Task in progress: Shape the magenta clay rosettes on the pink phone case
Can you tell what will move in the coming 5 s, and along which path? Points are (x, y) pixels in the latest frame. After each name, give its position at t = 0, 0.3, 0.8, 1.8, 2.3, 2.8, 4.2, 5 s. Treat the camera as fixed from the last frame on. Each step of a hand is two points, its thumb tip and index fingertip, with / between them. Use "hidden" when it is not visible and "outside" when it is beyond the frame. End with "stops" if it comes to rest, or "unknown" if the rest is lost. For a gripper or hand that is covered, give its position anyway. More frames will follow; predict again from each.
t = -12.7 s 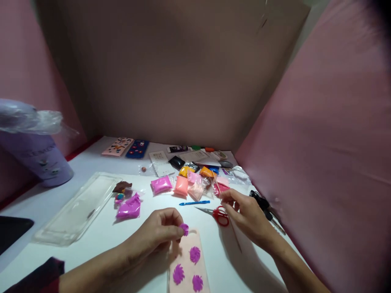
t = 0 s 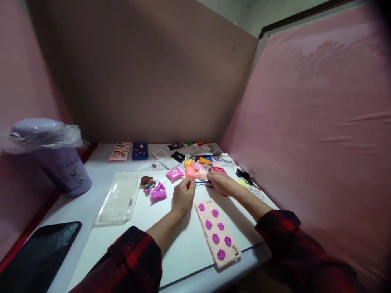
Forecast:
pink phone case with magenta rosettes: (217, 232) (217, 232) (217, 232) (217, 232) (217, 232) (211, 229) (212, 220) (215, 216)
wooden skewer: hidden (215, 174) (220, 174) (229, 174) (217, 187) (217, 190) (252, 192) (243, 201)
small magenta clay rosette: (202, 207) (202, 207) (202, 207) (202, 207) (202, 207) (206, 203) (207, 197) (210, 197)
left hand: (195, 181)/(194, 190) (196, 182)/(194, 191) (196, 181)/(194, 191) (192, 189)/(191, 195) (194, 206)/(196, 211) (202, 204)/(201, 203) (206, 204)/(206, 204) (211, 202)/(210, 203)
right hand: (208, 184)/(209, 181) (210, 180)/(210, 177) (226, 188)/(224, 192) (232, 179)/(227, 179) (220, 199)/(218, 197) (216, 203)/(218, 199) (239, 190)/(237, 191) (236, 201)/(235, 202)

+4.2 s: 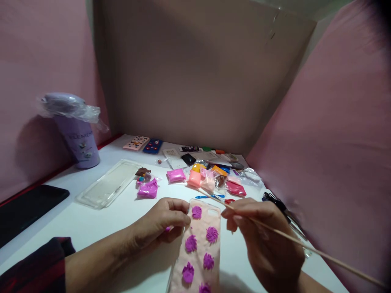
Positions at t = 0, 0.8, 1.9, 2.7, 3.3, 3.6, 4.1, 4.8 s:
pink phone case with magenta rosettes: (199, 251) (205, 245) stops
wooden skewer: (269, 228) (250, 240) stops
right hand: (244, 217)/(238, 215) (238, 234)/(233, 236) (235, 233)/(232, 233) stops

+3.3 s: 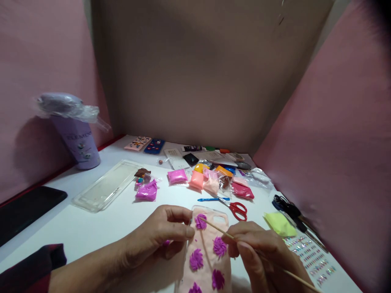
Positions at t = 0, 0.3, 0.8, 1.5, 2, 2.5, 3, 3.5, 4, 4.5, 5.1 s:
wooden skewer: (258, 254) (259, 254) (259, 254) (257, 253) (257, 254) (259, 253) (255, 254) (254, 254) (250, 254) (256, 254) (254, 255)

